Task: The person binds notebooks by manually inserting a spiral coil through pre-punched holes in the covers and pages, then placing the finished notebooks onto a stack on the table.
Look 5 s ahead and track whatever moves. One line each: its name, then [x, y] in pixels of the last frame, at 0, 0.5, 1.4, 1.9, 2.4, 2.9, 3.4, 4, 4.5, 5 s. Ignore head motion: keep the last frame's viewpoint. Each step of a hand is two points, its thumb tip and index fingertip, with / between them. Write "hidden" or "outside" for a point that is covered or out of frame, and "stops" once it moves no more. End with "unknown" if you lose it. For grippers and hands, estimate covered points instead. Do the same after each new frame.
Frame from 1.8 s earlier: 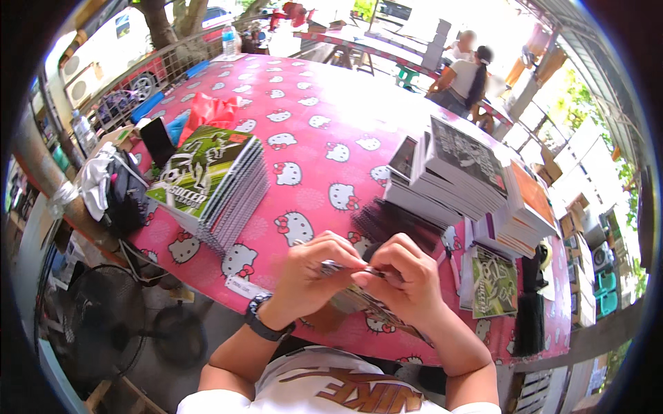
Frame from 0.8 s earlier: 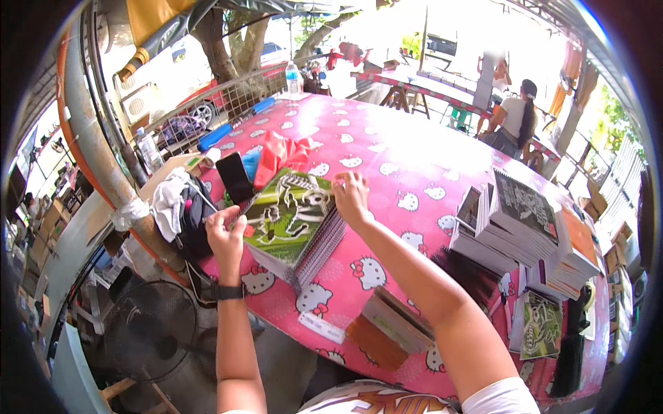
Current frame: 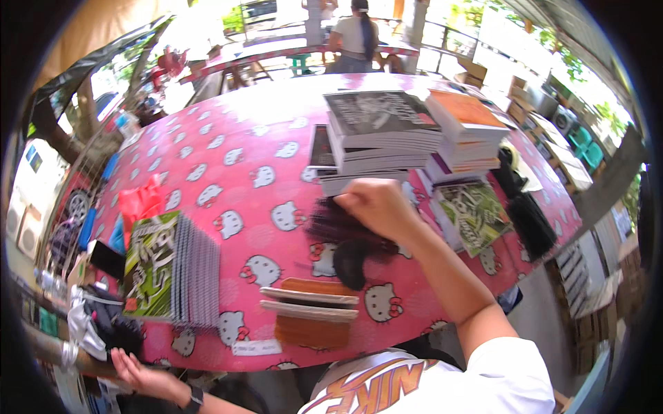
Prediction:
green soccer notebook: [472, 215] [452, 211] [313, 298] [283, 302] [292, 299] [292, 296] [293, 301] [295, 304] [290, 299] [286, 300]
black curved rubber pad: [351, 265] [351, 265] [351, 265] [351, 265] [351, 265] [351, 265] [351, 265] [351, 265] [351, 265] [373, 268]
black spiral coil: hidden hidden [315, 269] [315, 269] [311, 266] [375, 209] [395, 292] [392, 302] [390, 296] [407, 307]
left hand: [122, 361]/[112, 350] [328, 314]/[315, 267] [236, 294]/[216, 281] [216, 299]/[217, 292] [227, 294]/[200, 277] [358, 299]/[346, 290] [339, 312]/[342, 307] [335, 325]/[341, 320] [342, 309]/[341, 300] [356, 319]/[348, 306]
right hand: [341, 198]/[349, 200] [442, 234]/[448, 214] [371, 317]/[369, 305] [376, 250]/[372, 245] [312, 269]/[318, 261] [368, 176]/[349, 163] [371, 302]/[355, 292] [362, 318]/[348, 314] [366, 308]/[345, 290] [379, 288]/[361, 254]

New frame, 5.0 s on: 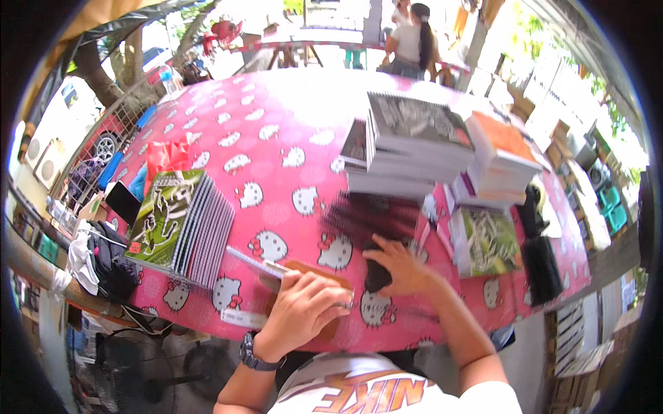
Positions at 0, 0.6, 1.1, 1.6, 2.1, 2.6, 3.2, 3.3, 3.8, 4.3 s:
green soccer notebook: [285, 276] [273, 280] [277, 280] [275, 275] [286, 279] [286, 291] [288, 290] [293, 294] [278, 283] [282, 287]
black curved rubber pad: [377, 270] [356, 277] [362, 284] [351, 278] [354, 279] [329, 289] [319, 267] [303, 278] [299, 270] [284, 262]
black spiral coil: [399, 312] [392, 315] [395, 304] [379, 310] [375, 305] [365, 307] [346, 303] [342, 302] [328, 297] [317, 289]
left hand: [348, 313]/[344, 299] [352, 299]/[347, 294] [352, 304]/[348, 290] [344, 305]/[335, 293] [338, 300]/[327, 287] [322, 300]/[307, 282] [316, 291]/[293, 254] [318, 293]/[293, 247] [269, 264]/[247, 238] [265, 266]/[255, 244]
right hand: [378, 291]/[369, 254] [385, 276]/[348, 262] [389, 277]/[351, 272] [400, 288]/[358, 274] [364, 288]/[354, 269] [364, 295]/[332, 280] [329, 274]/[327, 251] [335, 283]/[315, 264] [325, 275]/[311, 257] [318, 271]/[299, 258]

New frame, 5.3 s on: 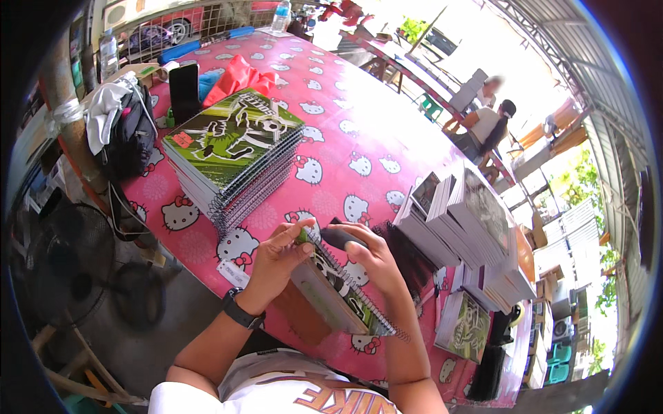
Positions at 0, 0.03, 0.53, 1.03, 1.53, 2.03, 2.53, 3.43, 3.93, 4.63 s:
green soccer notebook: [342, 285] [341, 283] [377, 318] [383, 314] [219, 127] [247, 133] stops
green soccer notebook: [468, 327] [468, 327] [468, 327] [468, 327] [468, 327] [472, 327] [460, 283] [379, 261] [349, 279] [325, 274]
black curved rubber pad: [341, 238] [341, 238] [356, 247] stops
black spiral coil: [354, 287] [354, 285] [389, 321] [314, 233] [254, 157] [269, 155] stops
left hand: [311, 245]/[312, 219] [310, 244]/[311, 218] [369, 282]/[378, 265] [401, 292]/[401, 275] [157, 123]/[153, 114] [237, 141]/[221, 106] [371, 290]/[367, 233] [333, 248]/[339, 227] [288, 240]/[296, 225] [260, 193]/[259, 165]
right hand: [337, 246]/[333, 230] [339, 250]/[329, 231] [372, 298]/[387, 270] [402, 290]/[407, 281] [448, 296]/[464, 279] [446, 332]/[462, 325] [452, 316]/[461, 305] [382, 311]/[389, 301] [362, 321]/[370, 301] [338, 311]/[359, 292]

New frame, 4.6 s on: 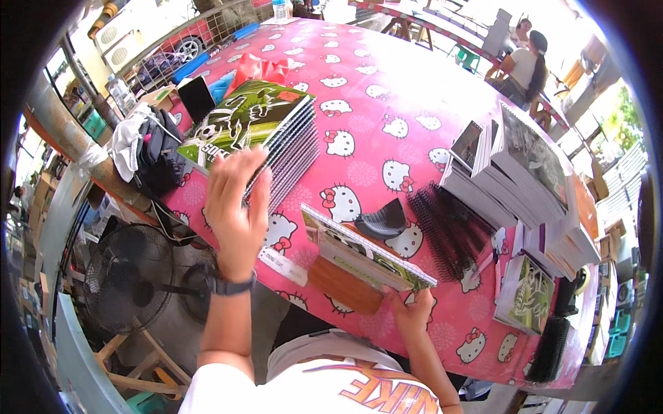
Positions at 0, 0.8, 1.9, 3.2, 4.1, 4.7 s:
green soccer notebook: [368, 250] [373, 256] [368, 248] [358, 246] [356, 246] [354, 241]
black curved rubber pad: [381, 220] [381, 220] [381, 220] [381, 220] [408, 250] [424, 273]
black spiral coil: hidden [442, 233] [444, 297] [432, 307] [431, 321] [441, 335]
left hand: [271, 182]/[262, 156] [306, 199]/[304, 178] [399, 291]/[409, 287] [410, 289]/[412, 288] [406, 299]/[409, 295] [407, 311]/[407, 297]
right hand: [384, 288]/[405, 265] [421, 234]/[430, 231] [425, 297]/[427, 284] [420, 309]/[425, 281] [399, 263]/[398, 233] [429, 289]/[408, 261]

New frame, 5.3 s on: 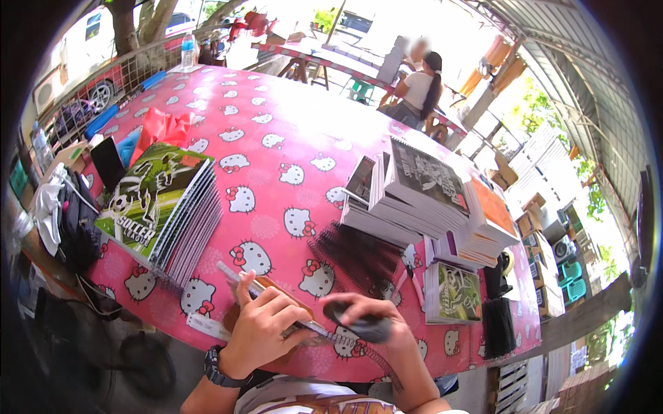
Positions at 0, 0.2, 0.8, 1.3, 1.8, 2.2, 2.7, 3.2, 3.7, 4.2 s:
green soccer notebook: [264, 300] [268, 299] [269, 304] [276, 307] [271, 311] [277, 305] [281, 306] [288, 305] [291, 309] [321, 330]
black curved rubber pad: [358, 322] [348, 311] [347, 301] [336, 290] [324, 293] [310, 278] [315, 267] [303, 262] [282, 257] hidden
black spiral coil: [365, 349] [367, 345] [325, 335] [322, 333] [300, 334] [305, 328] [294, 321] [290, 315] [296, 314] [335, 328]
left hand: [310, 332]/[304, 320] [308, 330]/[304, 314] [300, 317]/[292, 299] [300, 319]/[292, 285] [304, 320]/[277, 257] [250, 280]/[234, 243] [253, 279]/[240, 247] [246, 274]/[237, 253] [246, 276]/[240, 255] [300, 295]/[297, 282]
right hand: [382, 334]/[339, 319] [379, 330]/[334, 315] [391, 315]/[334, 297] [343, 308]/[320, 294] [325, 315]/[298, 289] [303, 300]/[294, 275] [305, 287]/[288, 274] [295, 275]/[275, 266] [279, 272]/[271, 253] [305, 302]/[316, 283]

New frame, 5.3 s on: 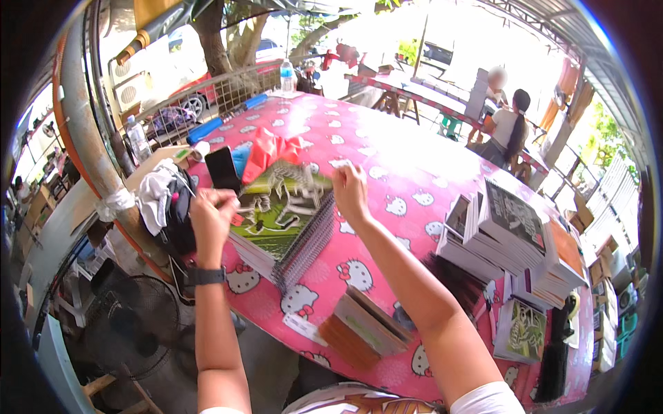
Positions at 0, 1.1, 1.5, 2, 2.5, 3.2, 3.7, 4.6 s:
green soccer notebook: [282, 202] [283, 206] [303, 209] stops
green soccer notebook: [525, 331] [525, 331] [528, 335] [468, 304] [413, 287] [356, 315] [390, 317] [372, 306]
black spiral coil: [308, 228] [307, 225] [370, 239] stops
black spiral coil: hidden hidden hidden hidden hidden hidden [450, 275] [432, 350]
left hand: [237, 198]/[229, 190] [211, 204]/[219, 194] [289, 323]/[269, 295] [436, 350]/[443, 317] [347, 289]/[352, 256] [319, 270]/[326, 262] [394, 331]/[376, 279] [399, 340]/[409, 335]
right hand: [343, 170]/[344, 170] [333, 184]/[340, 172] [512, 317]/[519, 312] [460, 347]/[467, 330] [447, 331]/[466, 310] [416, 338]/[416, 328] [444, 273]/[448, 264] [420, 351]/[423, 340]

